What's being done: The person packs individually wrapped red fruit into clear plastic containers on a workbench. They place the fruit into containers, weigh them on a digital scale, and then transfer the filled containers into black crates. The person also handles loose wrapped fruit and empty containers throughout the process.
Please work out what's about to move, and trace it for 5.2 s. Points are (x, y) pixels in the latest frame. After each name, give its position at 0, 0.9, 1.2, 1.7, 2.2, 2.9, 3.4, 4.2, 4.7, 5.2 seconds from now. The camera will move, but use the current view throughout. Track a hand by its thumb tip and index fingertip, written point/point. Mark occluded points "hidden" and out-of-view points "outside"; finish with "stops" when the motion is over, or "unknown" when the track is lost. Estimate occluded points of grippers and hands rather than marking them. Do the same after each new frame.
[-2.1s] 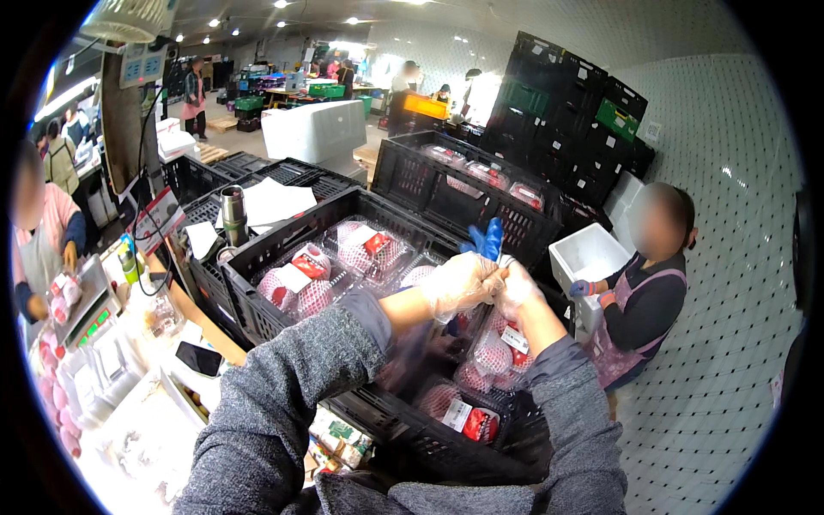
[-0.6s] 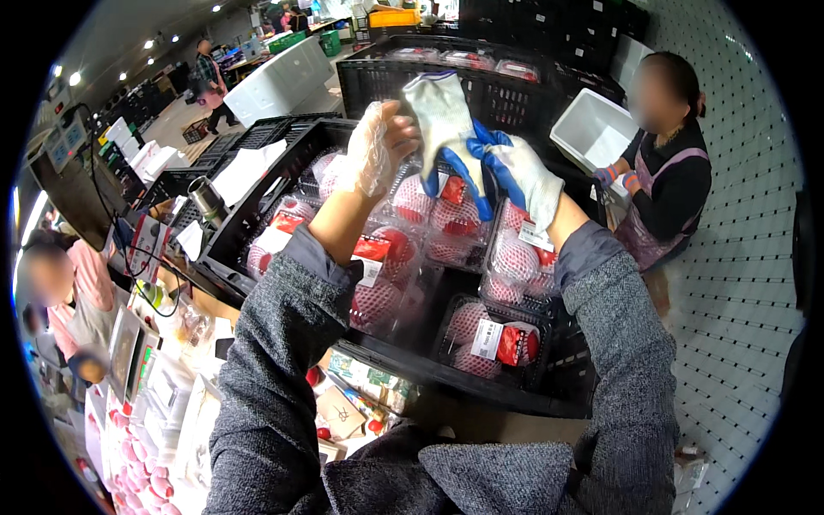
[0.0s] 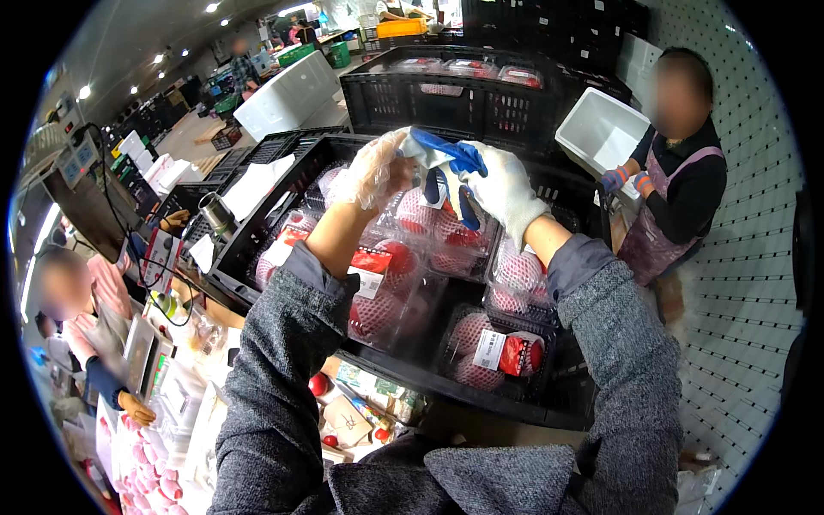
left hand: (395, 133)/(408, 138) (446, 160)/(444, 153) (442, 173)/(442, 154) (461, 197)/(481, 173) (422, 164)/(440, 166) (436, 179)/(443, 146) (430, 135)/(450, 140) (423, 160)/(430, 143) (406, 159)/(409, 150) (410, 163)/(411, 162)
right hand: (464, 173)/(459, 147) (450, 180)/(443, 171) (452, 179)/(462, 155) (455, 167)/(470, 164) (422, 193)/(428, 190) (411, 218)/(427, 207) (406, 242)/(422, 230) (383, 297)/(398, 279) (427, 322)/(428, 312) (440, 285)/(445, 273)

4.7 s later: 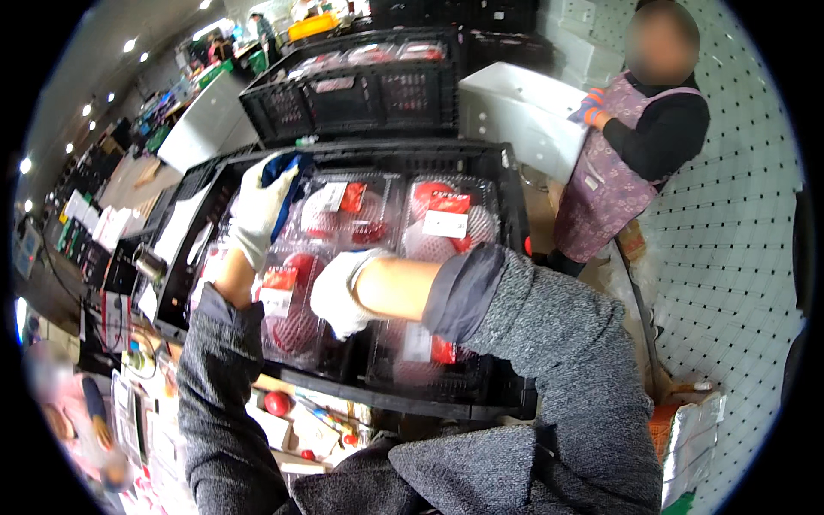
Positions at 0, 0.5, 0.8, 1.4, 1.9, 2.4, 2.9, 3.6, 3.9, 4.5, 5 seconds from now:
left hand: (297, 168)/(300, 157) (301, 171)/(304, 169) (310, 187)/(311, 183) (295, 180)/(295, 170) (307, 237)/(322, 232) (323, 235)/(326, 233) (333, 336)/(337, 292) (384, 366)/(370, 321) (436, 466)/(402, 437) outside outside
right hand: (348, 327)/(350, 316) (359, 285)/(364, 272) (361, 313)/(366, 297) (368, 326)/(371, 314) (349, 318)/(347, 310) (334, 341)/(334, 339) (361, 322)/(374, 317) (430, 380)/(432, 340) (422, 359)/(440, 322) (418, 345)/(437, 303) (438, 300)/(455, 263)

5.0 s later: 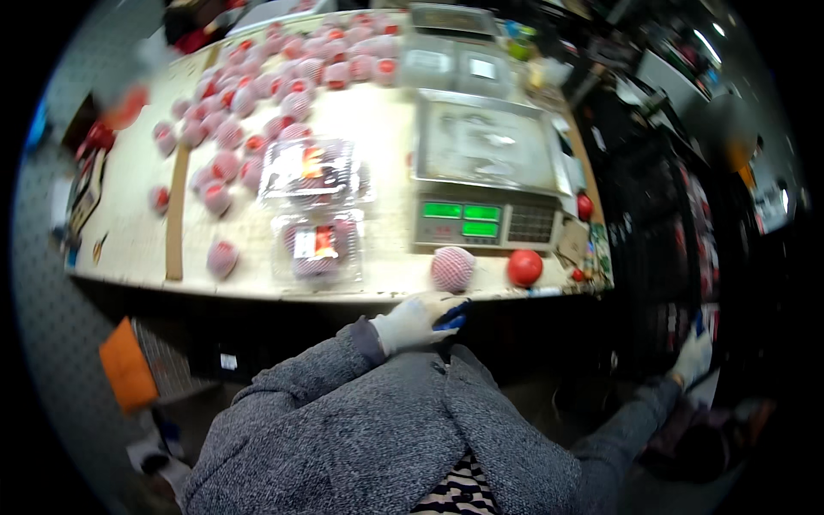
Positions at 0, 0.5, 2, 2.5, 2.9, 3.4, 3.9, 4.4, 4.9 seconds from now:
clear clamshell of netted red fruit with red label: (310, 171) (310, 171) (309, 174) (316, 168) (313, 168) (312, 184) (323, 194) (321, 192) (319, 182)
left hand: (455, 329)/(466, 299) (298, 203)/(265, 183) (268, 173)/(269, 168) (261, 169)/(275, 166) (261, 186)/(276, 177) (269, 184)/(241, 150) (370, 150)/(356, 155) stops
right hand: (695, 324)/(704, 329) (701, 318)/(710, 323) (681, 322)/(684, 336) (693, 319)/(695, 333) (696, 323)/(697, 337) (698, 325)/(710, 329) (699, 318)/(709, 325) (659, 191)/(669, 182) (435, 78)/(436, 74)

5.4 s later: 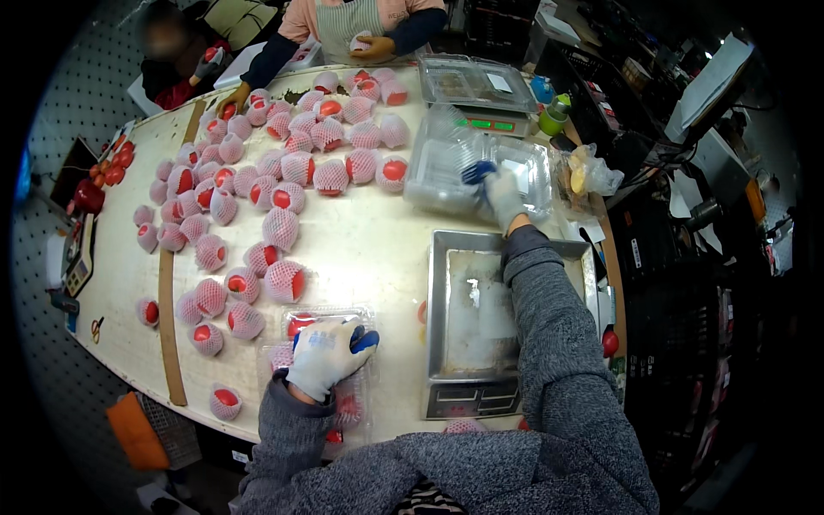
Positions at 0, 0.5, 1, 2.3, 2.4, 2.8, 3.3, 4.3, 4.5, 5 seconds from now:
clear clamshell of netted red fruit with red label: (324, 345) (307, 342) (312, 350) stops
clear hinged plastic container with label: (471, 161) (524, 279) (511, 300) stops
red fruit in white foam net: (148, 312) (148, 312) (148, 312) (152, 293) (142, 292) (157, 275) (175, 271) (174, 294) (173, 301) (150, 308)
red fruit in white foam net: (144, 216) (144, 216) (144, 216) (144, 216) (144, 216) (144, 216) (147, 211) (185, 268) (180, 273) (155, 259)
red fruit in white foam net: (147, 237) (147, 237) (147, 237) (147, 237) (147, 237) (147, 237) (147, 237) (166, 219) (158, 233) (142, 273)
left hand: (373, 341)/(354, 340) (379, 331)/(361, 310) (256, 429)/(232, 404) (164, 298)/(147, 284) (154, 287)/(140, 280) (132, 230)/(120, 215) (153, 212)/(140, 207) (166, 216)/(153, 210) (148, 220)/(150, 216) (122, 282)/(133, 262)
right hand: (484, 174)/(480, 169) (518, 336)/(508, 325) (437, 419)/(441, 383) (172, 348)/(160, 327) (150, 321)/(146, 299) (174, 247)/(171, 251) (197, 244)/(188, 258) (193, 268)/(185, 275) (190, 270)/(181, 281) (170, 261)/(153, 270)

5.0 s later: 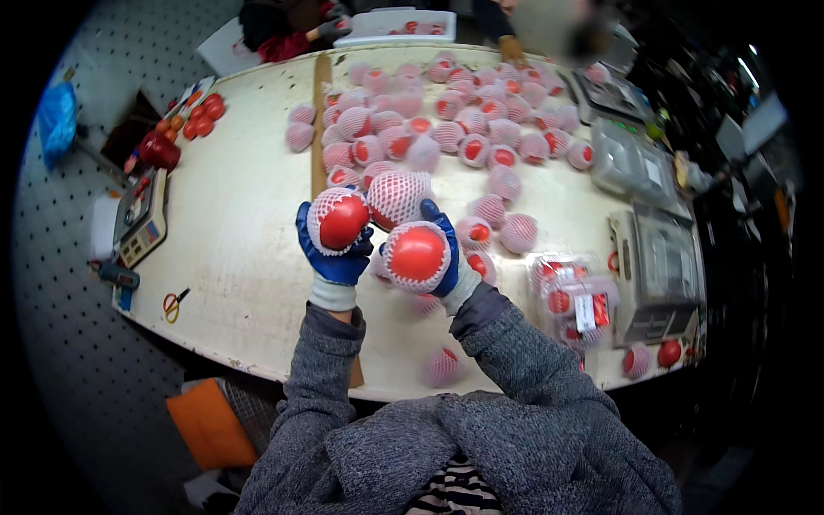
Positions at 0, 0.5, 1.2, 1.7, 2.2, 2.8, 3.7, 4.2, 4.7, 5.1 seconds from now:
clear hinged plastic container with label: (666, 257) (666, 257) (666, 257) (667, 256) (667, 257) (657, 249) (666, 253) (765, 330) (744, 376) (754, 353)
red fruit in white foam net: (416, 255) (681, 313) (687, 278) (689, 278) (689, 278) (673, 268) (688, 272) (763, 348) hidden hidden
red fruit in white foam net: (399, 198) (662, 234) (672, 241) (675, 241) (675, 241) (676, 266) hidden hidden hidden hidden
red fruit in white foam net: (339, 220) (580, 292) (658, 255) (660, 254) (658, 260) (676, 238) hidden hidden hidden hidden
left hand: (318, 227)/(335, 203) (572, 274)/(563, 223) (668, 234)/(653, 202) (645, 259)/(665, 222) (645, 267)/(663, 234) (644, 208)/(632, 222) (645, 224)/(647, 227) (721, 325)/(734, 303) (679, 338)/(689, 317) (628, 251)/(634, 225)
right hand: (435, 200)/(392, 211) (670, 257)/(654, 240) (680, 238)/(688, 223) (683, 265)/(687, 253) (694, 276)/(682, 282) (663, 296)/(659, 302) (680, 299)/(668, 296) (759, 368)/(761, 351) (749, 390)/(747, 399) (766, 343)/(765, 348)

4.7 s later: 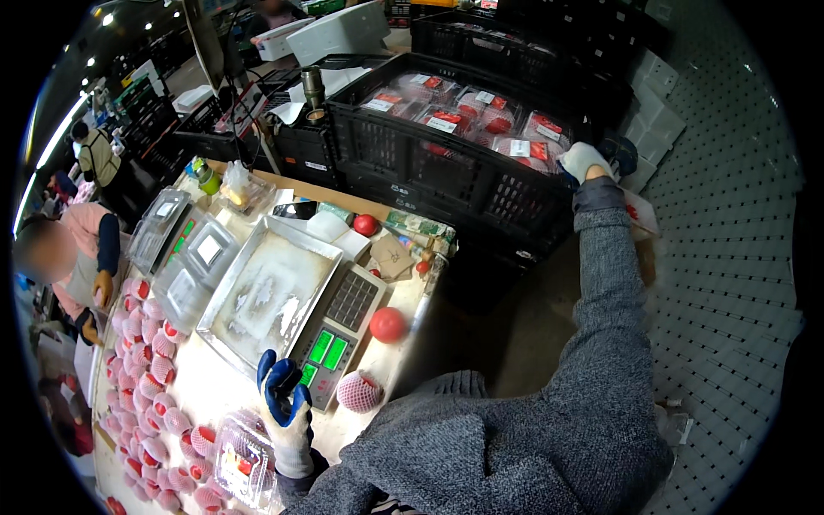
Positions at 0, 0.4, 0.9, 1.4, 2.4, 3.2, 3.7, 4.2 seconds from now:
clear hinged plastic container with label: (528, 154) (495, 136) hidden hidden hidden hidden hidden hidden
left hand: (300, 393)/(282, 366) (203, 406)/(182, 390) (221, 409)/(215, 415) (222, 405)/(220, 412) stops
right hand: (553, 150)/(566, 153) (491, 108)/(501, 108) (486, 146)/(488, 146) (487, 155)/(491, 153) stops

